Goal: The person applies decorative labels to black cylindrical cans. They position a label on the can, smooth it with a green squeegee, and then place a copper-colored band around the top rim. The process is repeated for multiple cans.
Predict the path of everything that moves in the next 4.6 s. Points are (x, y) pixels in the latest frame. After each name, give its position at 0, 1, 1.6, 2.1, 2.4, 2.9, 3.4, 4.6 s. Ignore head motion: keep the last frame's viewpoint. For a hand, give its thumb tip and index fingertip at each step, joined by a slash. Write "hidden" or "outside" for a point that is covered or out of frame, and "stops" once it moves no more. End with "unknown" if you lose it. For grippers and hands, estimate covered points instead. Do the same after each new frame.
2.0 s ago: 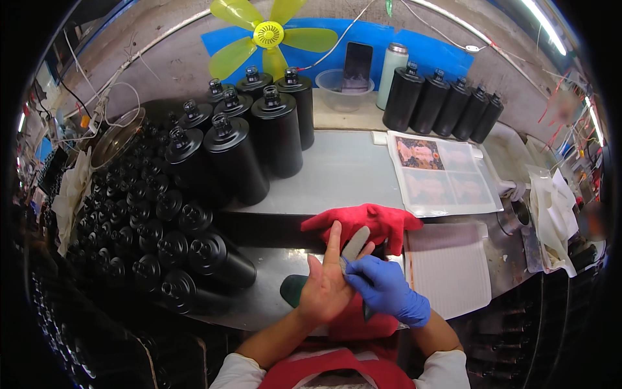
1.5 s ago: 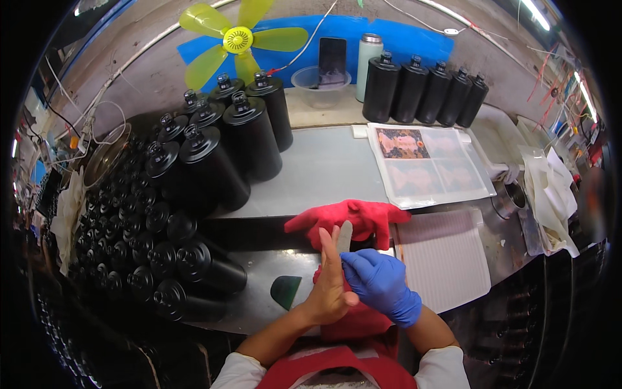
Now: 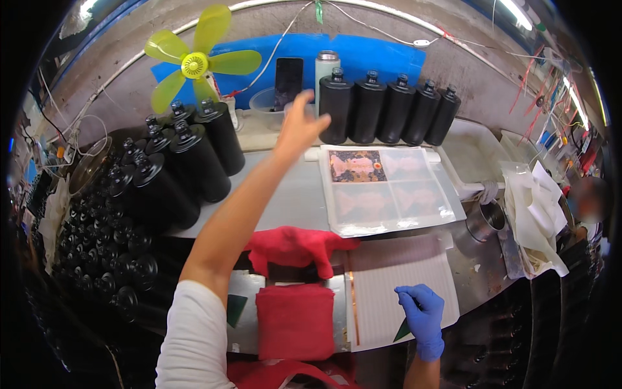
black cylindrical bottle: (334, 107) (295, 301) (299, 298) (295, 297) (294, 296) (295, 295) (291, 294) (284, 292)
decorative printed label: (357, 166) (357, 166) (357, 166) (366, 170) (366, 158) (342, 210) (347, 305) (280, 345)
green squeegee: (402, 331) (355, 348) (366, 310) (402, 176) (391, 167) (385, 243) (396, 329) (357, 370)
left hand: (323, 113)/(314, 95) (312, 237)/(296, 235) (299, 313)/(294, 276) (297, 313)/(282, 274) (292, 317)/(275, 276) (297, 312)/(280, 269) (288, 304)/(283, 270) (274, 347)/(273, 335)
right hand: (400, 296)/(399, 290) (335, 325)/(341, 286) (347, 273)/(354, 251) (377, 162)/(387, 150) (379, 138)/(384, 142) (369, 195)/(367, 182) (377, 281)/(374, 265) (316, 346)/(319, 333)

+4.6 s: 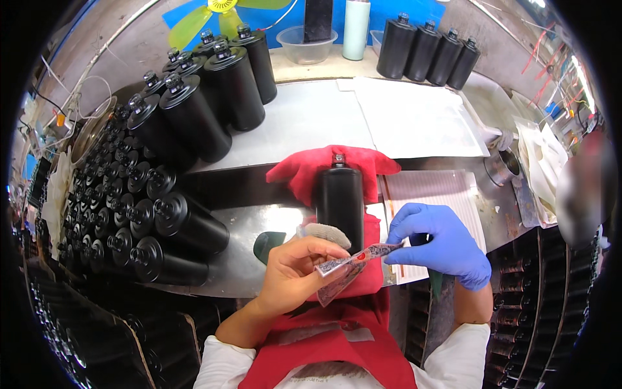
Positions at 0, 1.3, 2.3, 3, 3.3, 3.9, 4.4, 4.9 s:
decorative printed label: (350, 267) (342, 223) (341, 219) (342, 225) (344, 224) (340, 227) stops
green squeegee: (435, 282) (384, 228) (381, 224) (389, 292) (388, 293) (392, 288) (387, 261) (379, 236)
left hand: (341, 273)/(340, 257) (316, 189)/(316, 191) (315, 185)/(314, 186) (323, 264)/(317, 269) (321, 261)/(317, 267) (312, 260)/(309, 241) (312, 207)/(315, 196) (312, 187)/(329, 193)
right hand: (389, 262)/(390, 246) (364, 187)/(366, 191) (364, 185)/(364, 190) (363, 265)/(368, 265) (363, 266)/(368, 266) (371, 256)/(372, 251) (368, 213)/(362, 208) (363, 182)/(356, 215)

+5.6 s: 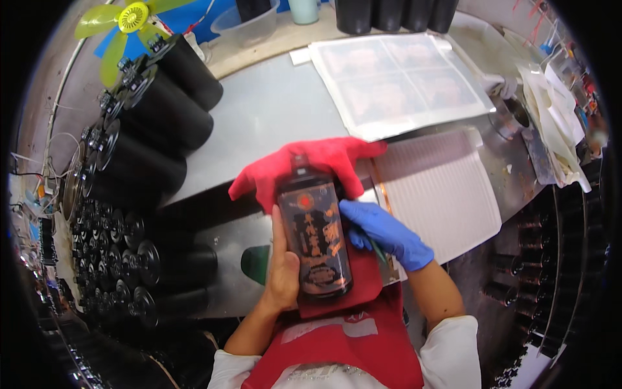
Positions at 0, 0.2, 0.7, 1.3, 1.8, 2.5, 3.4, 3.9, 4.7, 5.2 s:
black cylindrical bottle: (314, 233) (316, 232) (330, 226) (324, 233) (325, 233) (330, 231) (316, 231) (326, 218) (317, 228) (316, 237)
decorative printed label: (315, 236) (317, 236) (333, 228) (330, 234) (331, 234) (336, 232) (318, 233) (328, 219) (319, 231) (317, 239)
green squeegee: (377, 251) (387, 283) (403, 286) hidden hidden hidden hidden hidden hidden (417, 247)
left hand: (295, 257)/(272, 211) (297, 280)/(282, 233) (298, 272)/(285, 234) (291, 231)/(290, 198) (298, 210)/(291, 199) (288, 194)/(294, 191) (308, 233)/(277, 192) (322, 249)/(285, 202) (338, 302)/(305, 269) (328, 297)/(301, 274)
right hand: (342, 202)/(333, 223) (343, 249)/(336, 228) (366, 246)/(360, 231) (349, 258)/(363, 218) (348, 258)/(358, 222) (352, 251)/(356, 223) (336, 234)/(349, 175) (336, 237)/(347, 181) (340, 304)/(363, 246) (436, 212)/(405, 220)

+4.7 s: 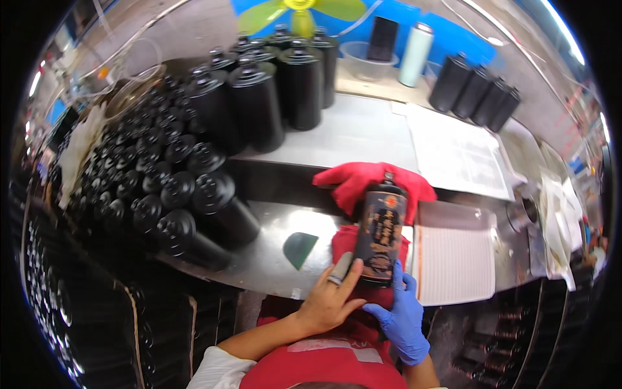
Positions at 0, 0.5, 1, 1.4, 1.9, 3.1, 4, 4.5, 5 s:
black cylindrical bottle: (380, 231) (380, 237) (379, 233) (380, 235) (380, 235) (380, 235) (380, 235) (374, 233) (368, 237)
decorative printed label: (381, 234) (381, 238) (379, 236) (381, 237) (381, 237) (381, 237) (381, 237) (374, 237) (366, 242)
green squeegee: hidden (431, 285) (394, 276) (373, 249) (408, 229) (421, 250) (406, 244) (384, 288) (394, 212)
green squeegee: (299, 249) (299, 249) (299, 249) (306, 248) (369, 215) (333, 242) (297, 247) (295, 254) (295, 254)
left hand: (364, 303)/(358, 260) (357, 297)/(353, 264) (347, 291)/(346, 269) (305, 257)/(295, 235) (372, 206)/(363, 196) (338, 233)/(328, 223) (303, 240)/(295, 232) (351, 291)/(350, 256) (341, 279)/(346, 264)
right hand: (364, 306)/(401, 262) (454, 259)/(428, 261) (400, 269)/(402, 251) (391, 262)/(379, 249) (411, 219)/(421, 200) (422, 242)/(430, 229) (407, 253)/(416, 244) (391, 292)/(397, 284) (401, 229)/(404, 218)

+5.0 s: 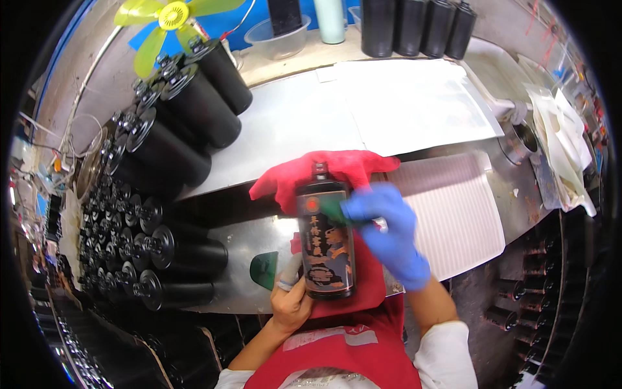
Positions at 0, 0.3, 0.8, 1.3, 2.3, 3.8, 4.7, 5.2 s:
decorative printed label: (326, 241) (335, 240) (342, 239) (342, 249) (341, 239) (323, 231) stops
green squeegee: (332, 210) (342, 228) (337, 226) (322, 195) (414, 307) (470, 328) (463, 209) (463, 209)
copper-colored band strip: (399, 238) (399, 238) (399, 238) (399, 238) (399, 238) (406, 299) (371, 188) (374, 189)
left hand: (314, 284)/(312, 269) (318, 290)/(311, 274) (329, 298)/(306, 278) (338, 300)/(296, 266) (350, 292)/(321, 247) (387, 285)/(404, 277) (308, 196)/(307, 194) (311, 195)/(305, 194)
right hand: (350, 225)/(345, 215) (353, 238)/(351, 220) (346, 237)/(342, 217) (333, 219)/(317, 203) (419, 275)/(420, 282) (430, 304)/(431, 292) (443, 173)/(444, 176) (444, 175)/(446, 179)

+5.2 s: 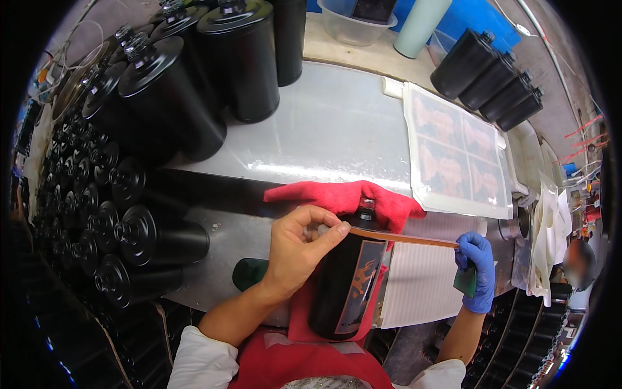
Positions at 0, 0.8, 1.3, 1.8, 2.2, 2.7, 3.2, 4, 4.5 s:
decorative printed label: (361, 286) (361, 286) (358, 265) (343, 269) (346, 265) hidden hidden hidden hidden
green squeegee: (466, 281) (457, 276) (447, 272) (439, 282) (453, 279) (414, 281) (412, 285) (416, 292) (406, 287)
copper-colored band strip: (402, 238) (393, 236) (376, 231) (371, 235) (380, 232) (359, 232) stops
left hand: (344, 229)/(337, 226) (338, 219)/(325, 219) (351, 337)/(365, 299) (340, 349)/(344, 301) (347, 321)/(368, 306) (327, 342)/(314, 285) (351, 343)/(359, 300) (352, 337)/(362, 299) (340, 352)/(341, 294)
right hand: (463, 245)/(461, 248) (453, 239)/(451, 243) (437, 237)/(435, 242) (428, 242)/(426, 245) (445, 238)/(444, 240) (398, 236)/(397, 239) (390, 236)/(389, 240) (391, 240)/(389, 243) (385, 235)/(384, 237)

